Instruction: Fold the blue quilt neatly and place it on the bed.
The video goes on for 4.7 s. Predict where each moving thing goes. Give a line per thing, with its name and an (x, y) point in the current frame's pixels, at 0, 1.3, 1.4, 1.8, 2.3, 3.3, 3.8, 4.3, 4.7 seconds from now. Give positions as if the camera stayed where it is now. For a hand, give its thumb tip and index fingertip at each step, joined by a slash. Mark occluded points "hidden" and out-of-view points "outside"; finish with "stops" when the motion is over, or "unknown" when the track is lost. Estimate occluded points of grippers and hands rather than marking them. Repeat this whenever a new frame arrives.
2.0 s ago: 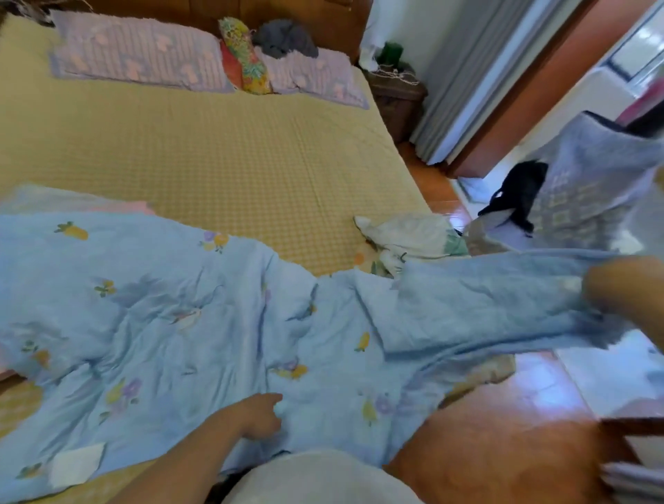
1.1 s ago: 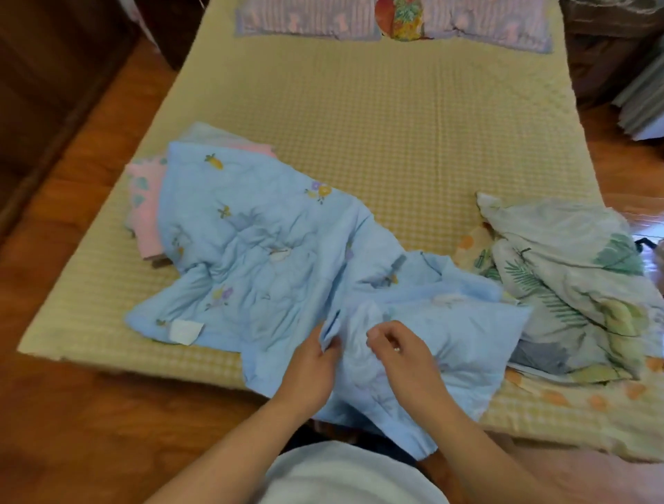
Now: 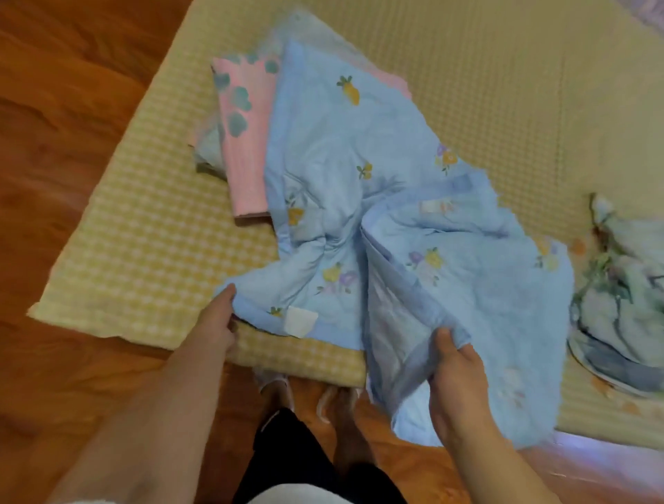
blue embroidered quilt: (405, 255) (607, 347) (605, 345) (591, 347) (561, 328) (550, 323) (563, 330) (596, 350) outside
left hand: (239, 285)/(241, 300) (486, 389)/(459, 393) (476, 382)/(449, 388) (449, 354)/(446, 376) (438, 370)/(465, 342) (433, 390)/(459, 311) (445, 405)/(484, 313) (534, 340)/(527, 302) outside
right hand: (441, 327)/(429, 320) (459, 400)/(460, 351) (457, 391)/(455, 341) (435, 426)/(479, 331) (497, 355)/(463, 341) (452, 382)/(427, 364) (423, 438)/(445, 367) outside unknown

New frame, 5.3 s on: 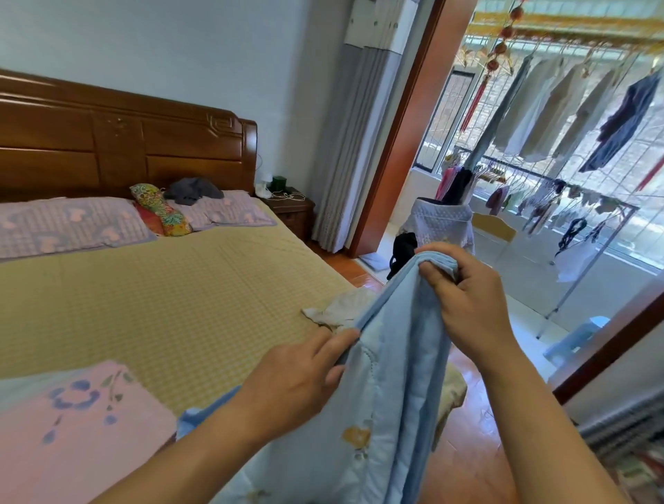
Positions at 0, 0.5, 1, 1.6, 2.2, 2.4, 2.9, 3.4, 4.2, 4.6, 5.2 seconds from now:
blue embroidered quilt: (363, 405) (330, 407) (317, 410) (328, 387) (279, 329) (297, 305) (314, 211) (301, 303) (277, 393) (282, 392) (303, 365)
left hand: (341, 369)/(352, 337) (304, 351)/(291, 330) (272, 362)/(265, 388) (278, 386)/(305, 351) (223, 301)/(215, 304) (197, 316)/(189, 327) (145, 63)/(147, 59) (186, 332)/(200, 311) outside/(280, 458) (267, 489)/(252, 450) (332, 385)/(330, 371)
right hand: (422, 264)/(415, 251) (384, 260)/(374, 245) (385, 229)/(375, 219) (343, 211)/(338, 205) (320, 148)/(313, 139) (400, 90)/(394, 83) (445, 68)/(438, 63) (370, 200)/(364, 200) (372, 342)/(367, 338) (376, 335)/(372, 330) (350, 402)/(310, 369)

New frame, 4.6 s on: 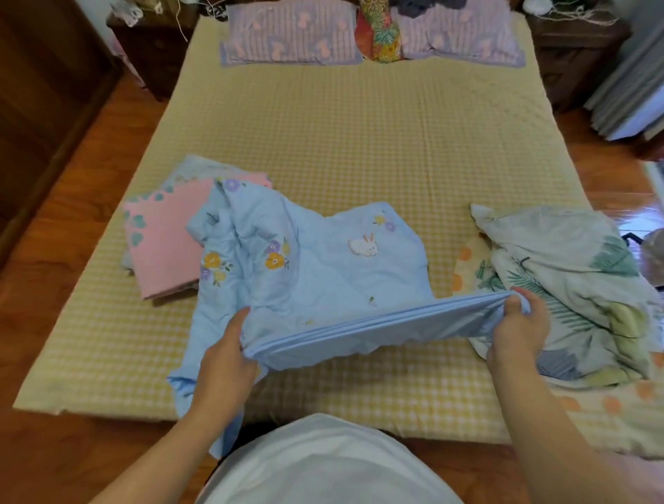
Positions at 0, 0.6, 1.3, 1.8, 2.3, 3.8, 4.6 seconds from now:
blue embroidered quilt: (316, 286) (316, 276) (310, 302) (315, 307) (297, 308) (310, 338) (301, 336)
left hand: (252, 355)/(257, 316) (336, 323)/(353, 305) (258, 338)/(269, 345) (270, 353)/(276, 338) (206, 403)/(239, 395) (246, 435)/(254, 465) (194, 444)/(206, 446)
right hand: (511, 298)/(509, 289) (344, 360)/(328, 286) (387, 302)/(369, 312) (389, 314)/(384, 323) (345, 275)/(351, 294) (363, 388)/(317, 374) (381, 399)/(336, 385)

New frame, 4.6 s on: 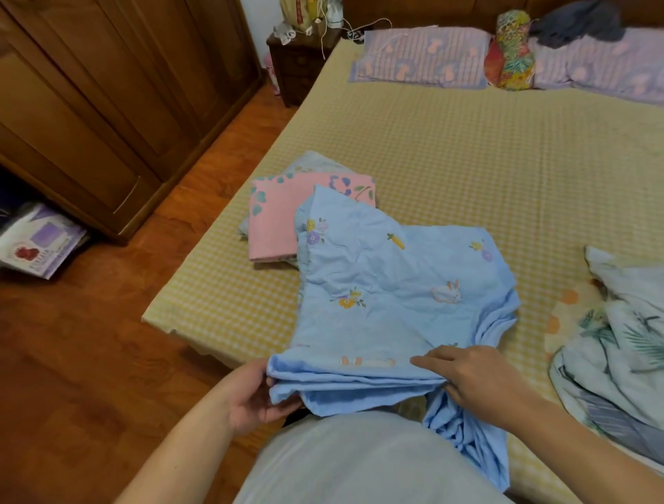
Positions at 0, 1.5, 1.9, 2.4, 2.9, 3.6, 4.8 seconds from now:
blue embroidered quilt: (394, 312) (540, 36) outside (447, 273) (431, 288) (434, 291) (445, 338)
left hand: (288, 371)/(298, 374) outside outside (308, 297)/(310, 281) (309, 353)/(304, 357) (329, 356)/(328, 360) (292, 357)/(290, 349)
right hand: (458, 395)/(417, 367) outside unknown

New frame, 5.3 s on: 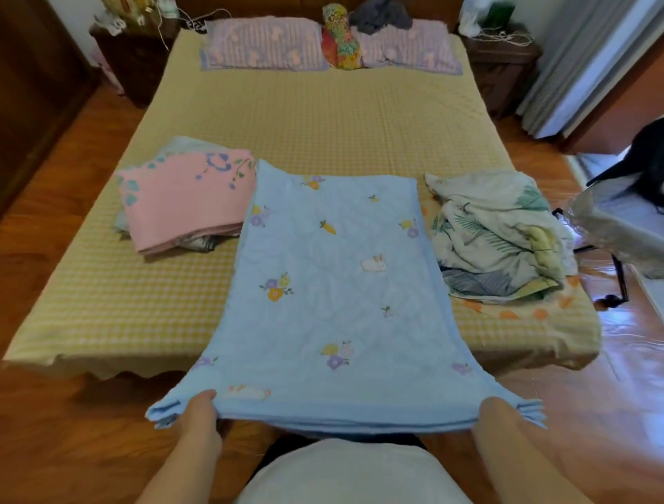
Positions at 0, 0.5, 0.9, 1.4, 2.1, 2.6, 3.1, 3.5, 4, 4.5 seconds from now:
blue embroidered quilt: (337, 301) (350, 245) (340, 220) (334, 238) (344, 258) (321, 242) (321, 242) (321, 242) (332, 244) (344, 242)
stack of folded linens with pink floral blanket: (187, 197) (187, 197) (187, 197) (187, 197) (187, 197) (188, 196) (184, 192) (182, 188) (215, 192) (215, 192)
left hand: (219, 392)/(213, 393) (235, 267)/(244, 268) (290, 205)/(279, 202) (265, 274)/(263, 279) (264, 239)/(260, 236) (251, 226)/(247, 216) (231, 207)/(224, 197) (213, 221)/(211, 210) (279, 223)/(271, 215) (268, 223)/(258, 224)

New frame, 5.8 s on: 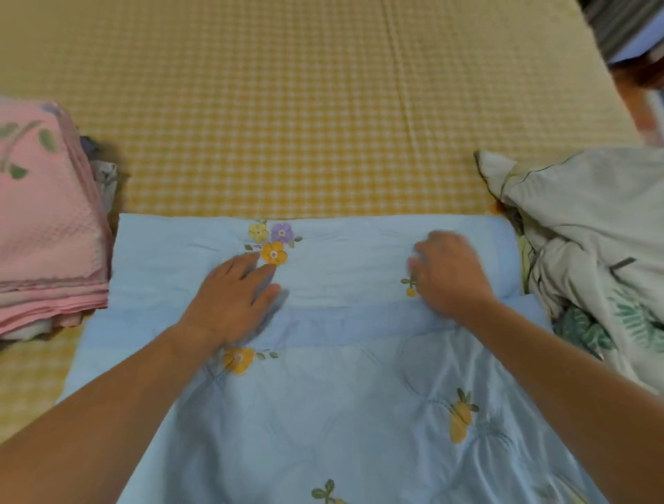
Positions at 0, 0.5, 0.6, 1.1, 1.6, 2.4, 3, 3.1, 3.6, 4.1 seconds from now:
blue embroidered quilt: (327, 369) (327, 427) (328, 428) (332, 397) (334, 390) (332, 372) (326, 331) (325, 338) (324, 368) (320, 364)
left hand: (279, 287)/(273, 264) (146, 410)/(165, 385) (106, 427)/(148, 371) (249, 344)/(253, 313) (246, 336)/(239, 342) (192, 270)/(151, 276) (145, 224)/(151, 217) (176, 222)/(171, 210) (220, 294)/(197, 266) (188, 493)/(168, 446)
right hand: (410, 260)/(416, 253) (468, 377)/(470, 377) (480, 375)/(486, 373) (397, 338)/(388, 309) (398, 309)/(407, 319) (472, 270)/(507, 261) (458, 198)/(465, 205) (448, 215)/(452, 211) (439, 235)/(461, 213) (488, 452)/(496, 411)

